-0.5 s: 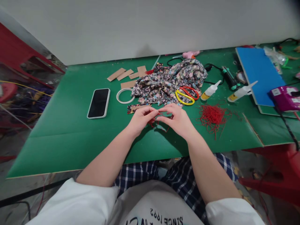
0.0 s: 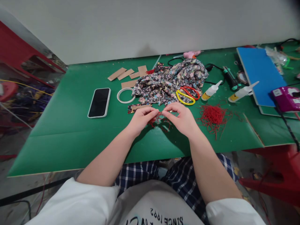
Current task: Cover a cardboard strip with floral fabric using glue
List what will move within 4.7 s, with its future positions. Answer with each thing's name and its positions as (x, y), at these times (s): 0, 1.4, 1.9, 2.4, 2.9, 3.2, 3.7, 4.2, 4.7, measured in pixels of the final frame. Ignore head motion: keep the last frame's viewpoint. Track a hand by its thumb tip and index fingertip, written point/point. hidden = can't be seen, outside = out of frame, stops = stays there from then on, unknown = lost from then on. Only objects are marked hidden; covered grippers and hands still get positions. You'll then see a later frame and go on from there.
left hand: (159, 111)/(160, 115) (162, 115)/(163, 125) (165, 121)/(157, 130) (165, 123)/(155, 130) (165, 124)/(155, 132) (166, 125)/(155, 132) (163, 119)/(164, 108) (160, 113)/(160, 114) (161, 114)/(161, 116)

